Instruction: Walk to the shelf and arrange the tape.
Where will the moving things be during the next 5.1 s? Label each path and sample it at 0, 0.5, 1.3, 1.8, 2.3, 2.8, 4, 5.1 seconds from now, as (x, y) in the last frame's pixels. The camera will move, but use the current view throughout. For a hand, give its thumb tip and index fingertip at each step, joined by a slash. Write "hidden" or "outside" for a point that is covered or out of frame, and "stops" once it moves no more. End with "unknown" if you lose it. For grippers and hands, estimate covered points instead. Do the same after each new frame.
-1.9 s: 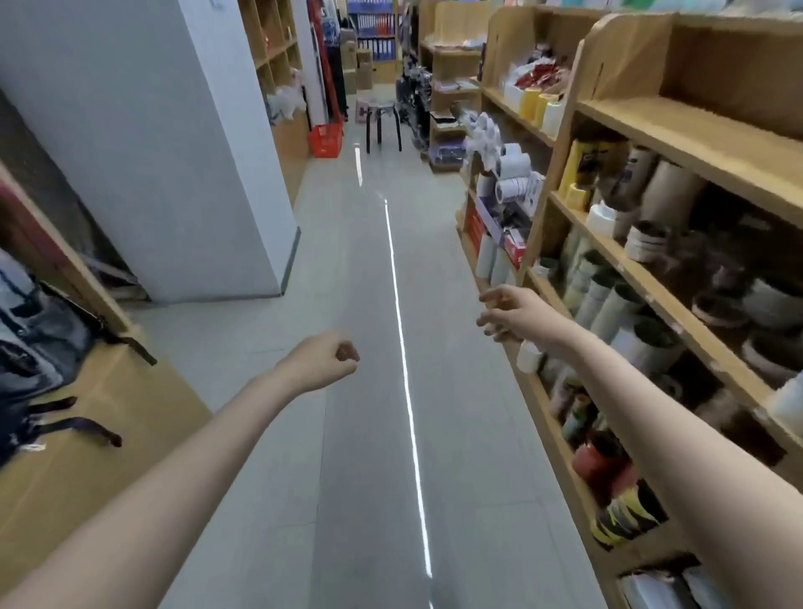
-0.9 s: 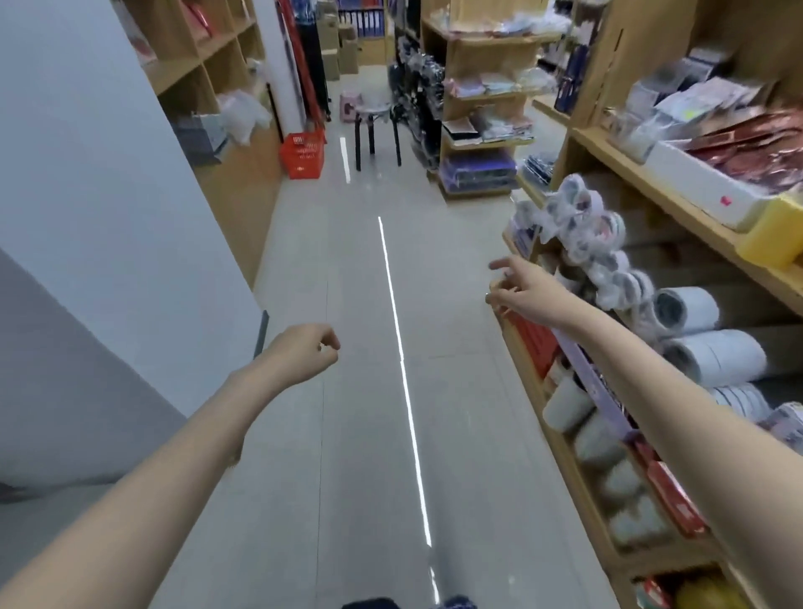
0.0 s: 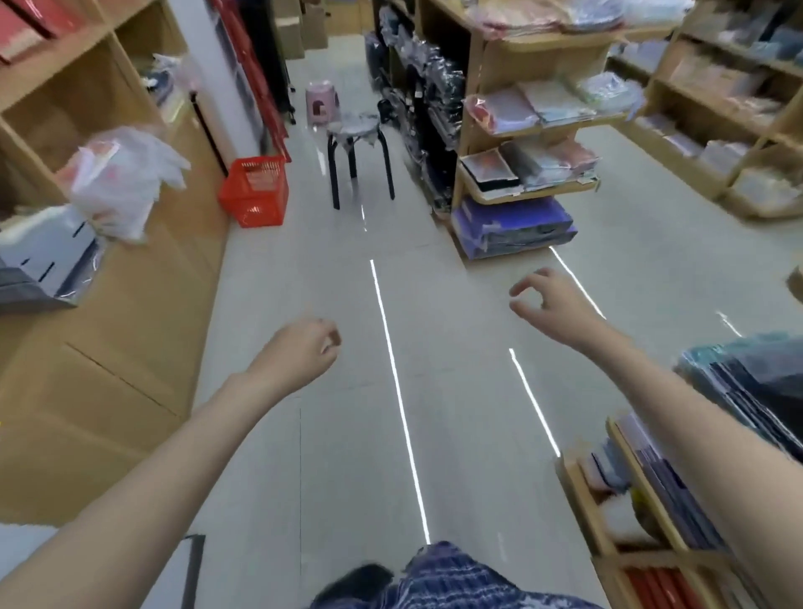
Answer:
left hand: (327, 341)/(333, 339) (317, 121)/(322, 126) (337, 2)/(339, 2) outside outside outside outside outside
right hand: (511, 300)/(510, 293) (415, 80)/(415, 76) (392, 5)/(394, 5) outside outside outside outside outside

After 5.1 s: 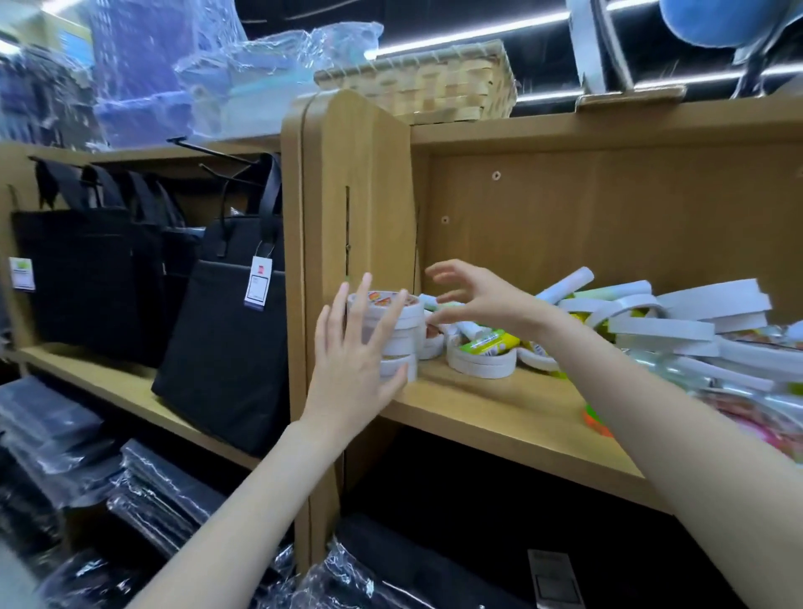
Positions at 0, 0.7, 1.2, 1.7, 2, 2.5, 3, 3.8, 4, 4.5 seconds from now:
bunch of pastel glue sticks: hidden (419, 282) (429, 297) (427, 285) (468, 269) (616, 284) outside outside outside outside
left hand: (405, 355)/(397, 290) (414, 336)/(410, 298) (414, 334)/(413, 294) (415, 334)/(410, 297) (413, 342)/(413, 300) (473, 335)/(482, 286) outside outside outside outside
right hand: (428, 319)/(423, 277) (434, 299)/(430, 290) (429, 329)/(432, 318) (432, 306)/(425, 287) (473, 294)/(462, 271) (625, 303)/(604, 276) outside outside outside outside

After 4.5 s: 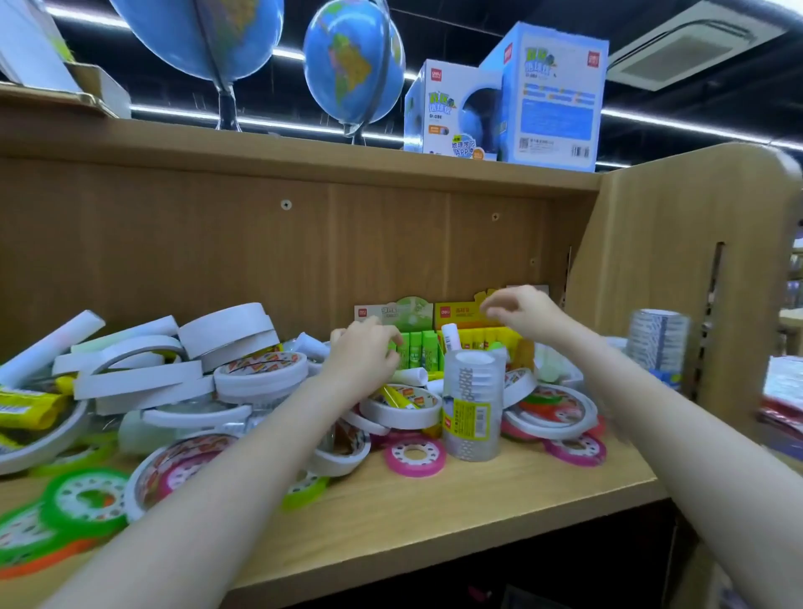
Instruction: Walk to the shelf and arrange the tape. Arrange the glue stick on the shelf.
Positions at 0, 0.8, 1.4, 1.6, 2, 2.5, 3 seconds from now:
bunch of pastel glue sticks: (503, 336) (549, 359) (549, 359) (549, 359) hidden hidden hidden
pair of white tape rolls: (143, 385) (143, 385) (143, 385) (155, 387) (161, 391) (97, 349) outside
bunch of white tape rolls: (228, 334) (228, 334) (228, 334) (231, 333) (243, 324) (242, 303) (158, 268)
left hand: (391, 342)/(402, 334) (237, 459)/(249, 402) (163, 423)/(171, 375) (135, 397)/(140, 363) (134, 420)/(136, 419) (68, 385)/(49, 393) outside
right hand: (487, 306)/(477, 310) (349, 424)/(350, 370) (286, 386)/(298, 356) (225, 341)/(209, 296) (232, 335)/(223, 312) (220, 325)/(221, 305) (132, 309)/(138, 281)

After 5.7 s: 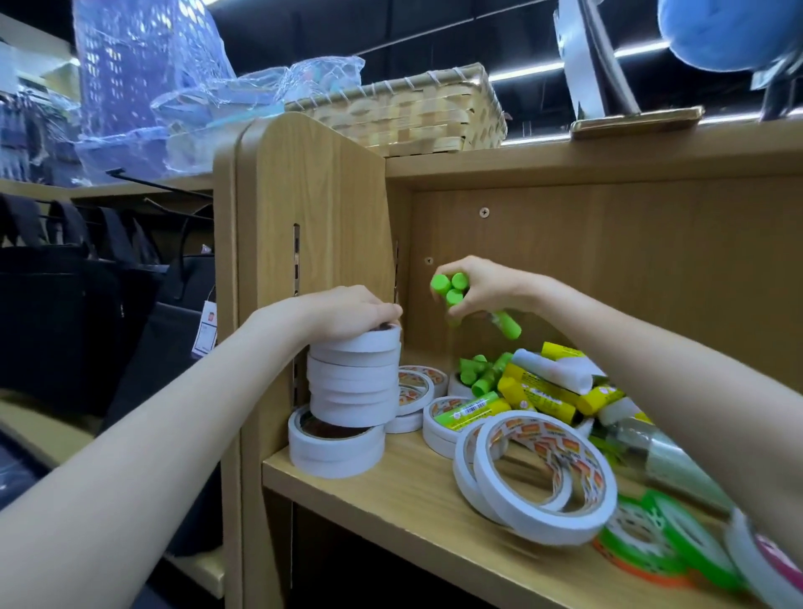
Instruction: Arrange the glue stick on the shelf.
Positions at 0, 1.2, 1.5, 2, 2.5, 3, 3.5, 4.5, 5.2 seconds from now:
bunch of green glue sticks: (467, 299) outside outside outside stops
white glue stick: (552, 370) (552, 370) (552, 370) (552, 370) (547, 365) (585, 299) (581, 331) outside outside
pair of yellow glue sticks: hidden hidden hidden hidden (537, 399) (537, 399) (539, 401) outside outside
yellow glue stick: hidden (571, 354) (571, 354) (571, 354) (571, 354) (571, 354) (561, 352) outside outside
left hand: (403, 306)/(396, 334) outside outside outside (501, 379)/(509, 367) (531, 409)/(542, 366) (523, 405)/(537, 377) outside outside
right hand: (451, 316)/(440, 301) outside outside outside (558, 382)/(534, 365) (591, 288)/(595, 280) (565, 348)/(543, 337) outside outside

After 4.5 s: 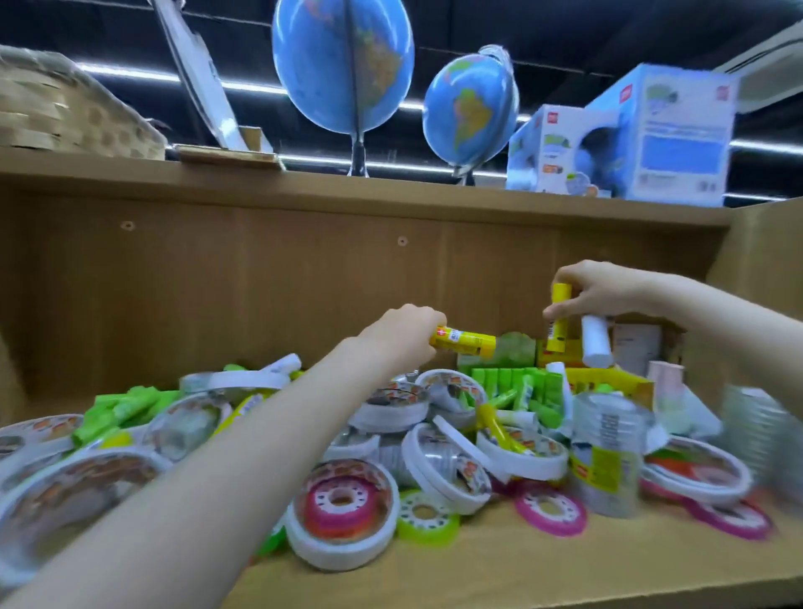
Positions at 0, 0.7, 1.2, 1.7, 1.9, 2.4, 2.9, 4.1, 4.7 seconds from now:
white glue stick: (595, 339) (594, 385) stops
pair of yellow glue sticks: (463, 340) (522, 368) (569, 331) (624, 329) (664, 341) (691, 399) stops
yellow glue stick: (558, 315) (598, 346) hidden hidden hidden hidden hidden hidden hidden
bunch of yellow and green glue sticks: hidden hidden hidden hidden hidden hidden hidden (226, 326) (149, 374)
yellow and green glue stick pair: hidden hidden hidden hidden hidden hidden hidden (139, 406) (129, 429)
left hand: (428, 341)/(433, 340) (486, 368)/(490, 360) (554, 345)/(542, 353) (590, 345)/(581, 323) (576, 372)/(563, 348) (554, 359)/(552, 343) (321, 407)/(328, 392) (150, 422)/(151, 377) (148, 451)/(143, 387)
right hand: (538, 316)/(561, 307) (600, 366)/(603, 356) (586, 311)/(564, 314) (607, 322)/(609, 322) (657, 336)/(662, 326) (649, 331)/(634, 336) (406, 364)/(387, 365) (229, 346)/(231, 344) (152, 402)/(128, 403)

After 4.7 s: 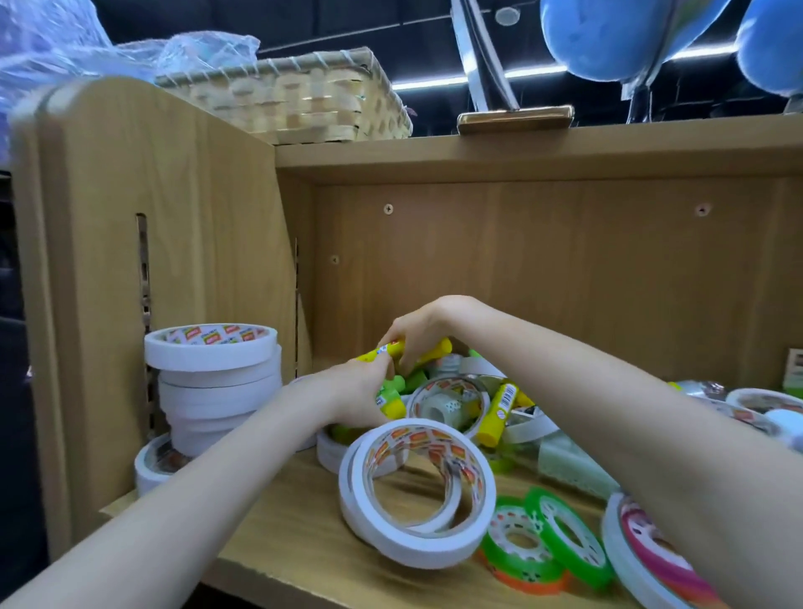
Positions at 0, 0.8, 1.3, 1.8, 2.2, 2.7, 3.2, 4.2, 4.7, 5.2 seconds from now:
bunch of yellow and green glue sticks: (404, 350) (626, 260) outside outside outside outside hidden hidden hidden hidden
yellow and green glue stick pair: (390, 401) (449, 292) outside outside outside outside hidden hidden hidden hidden
pair of green glue sticks: hidden (390, 382) (390, 382) (390, 382) (390, 382) (390, 382) (390, 382) (363, 412) (466, 300) outside
handful of green and yellow glue sticks: hidden hidden hidden hidden hidden hidden (487, 425) (397, 375) (617, 385) outside
left hand: (407, 425)/(394, 362) (449, 305)/(452, 284) outside outside outside outside/(802, 364) (401, 377)/(426, 348) (365, 380)/(372, 372) (470, 262)/(460, 256) outside
right hand: (401, 377)/(379, 374) (583, 270)/(602, 271) unknown

